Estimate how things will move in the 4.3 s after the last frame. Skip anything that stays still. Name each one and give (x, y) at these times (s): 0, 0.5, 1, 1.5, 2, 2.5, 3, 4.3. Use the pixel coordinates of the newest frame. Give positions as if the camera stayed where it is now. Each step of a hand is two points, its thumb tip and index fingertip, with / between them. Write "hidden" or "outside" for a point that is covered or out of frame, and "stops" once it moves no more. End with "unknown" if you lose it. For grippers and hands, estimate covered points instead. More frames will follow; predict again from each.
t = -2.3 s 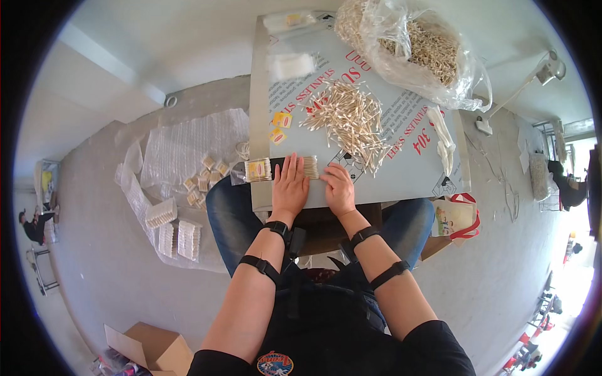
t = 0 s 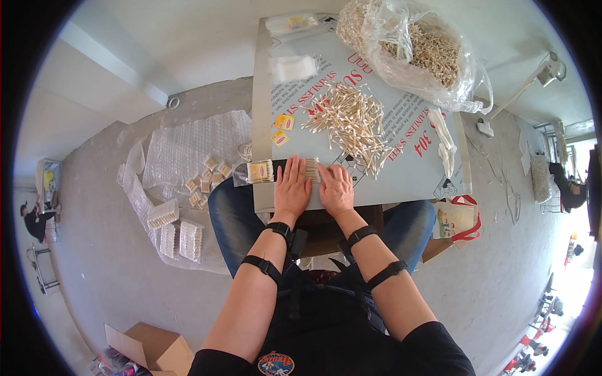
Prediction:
right hand: (324, 182)/(320, 165) (322, 181)/(320, 165) (321, 172)/(312, 162) (332, 170)/(330, 152) (312, 184)/(320, 161) (330, 183)/(323, 177) (329, 183)/(322, 178) (326, 183)/(318, 170)

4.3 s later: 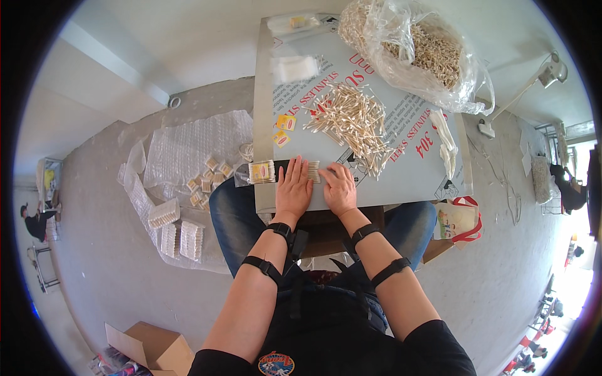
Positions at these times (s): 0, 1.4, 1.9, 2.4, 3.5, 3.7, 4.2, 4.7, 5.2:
row of wooden cotton swabs: (309, 171) (307, 174) (285, 173) (274, 173) hidden hidden hidden hidden hidden
right hand: (328, 183)/(320, 170) (311, 184)/(312, 164) (293, 183)/(292, 162) (280, 181)/(279, 161) unknown

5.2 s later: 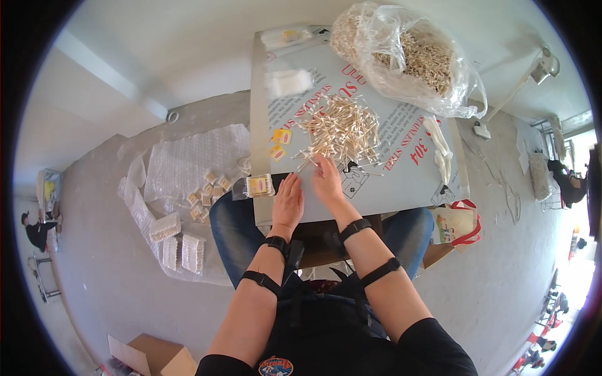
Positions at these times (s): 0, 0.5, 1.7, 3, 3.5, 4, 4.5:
left hand: (299, 191)/(298, 179) (301, 192)/(300, 177) (305, 197)/(303, 194) (322, 204)/(320, 183) (320, 209)/(317, 187) stops
right hand: (319, 173)/(317, 155) (313, 172)/(314, 163) (327, 183)/(327, 179) (339, 175)/(334, 172) (336, 181)/(334, 180) (333, 190)/(334, 187) (331, 189)/(333, 188)

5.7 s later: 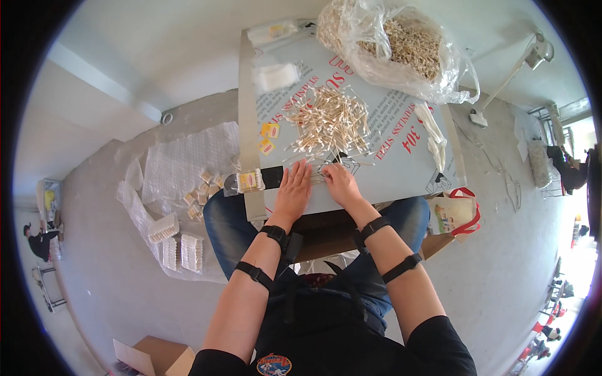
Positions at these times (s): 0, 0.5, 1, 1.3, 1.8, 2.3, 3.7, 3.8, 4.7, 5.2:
left hand: (308, 186)/(309, 165) (302, 194)/(299, 172) (305, 196)/(301, 174) (305, 194)/(302, 174) (303, 194)/(302, 173) (304, 192)/(299, 171) (305, 194)/(298, 173) (305, 194)/(299, 173) stops
right hand: (326, 178)/(326, 172) (324, 176)/(321, 172) (321, 173)/(319, 168) (321, 170)/(319, 169) (333, 203)/(333, 201) (324, 167)/(323, 165) (322, 165)/(322, 164) (321, 170)/(320, 169) (325, 160)/(322, 158) (316, 159)/(310, 157)

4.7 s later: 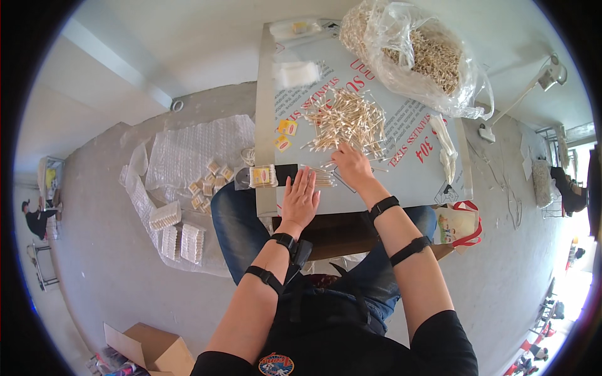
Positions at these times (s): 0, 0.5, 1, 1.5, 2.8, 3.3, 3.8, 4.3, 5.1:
right hand: (338, 163)/(336, 161) (329, 161)/(324, 158) (340, 167)/(341, 163) (328, 171)/(329, 168) (344, 168)/(346, 165) (343, 174)/(343, 164) (338, 169)/(339, 168) (340, 162)/(339, 158) (328, 165)/(332, 162)

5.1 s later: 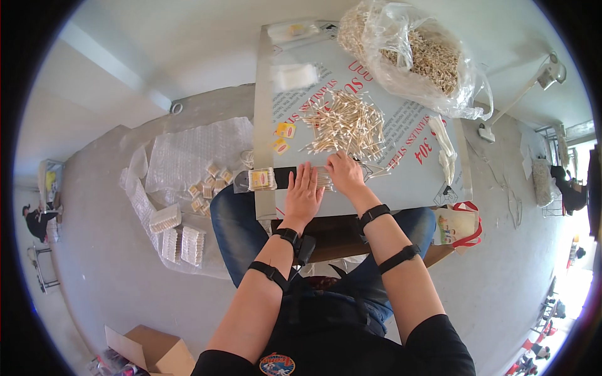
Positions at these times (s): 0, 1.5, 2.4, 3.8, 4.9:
bunch of wooden cotton swabs: (320, 178) (310, 179) (306, 180) (305, 179) hidden
left hand: (321, 189)/(313, 167) (307, 189)/(299, 168) stops
right hand: (326, 168)/(330, 164) (316, 193)/(323, 169) (311, 191)/(314, 168) (310, 189)/(311, 168) (330, 186)/(324, 185)

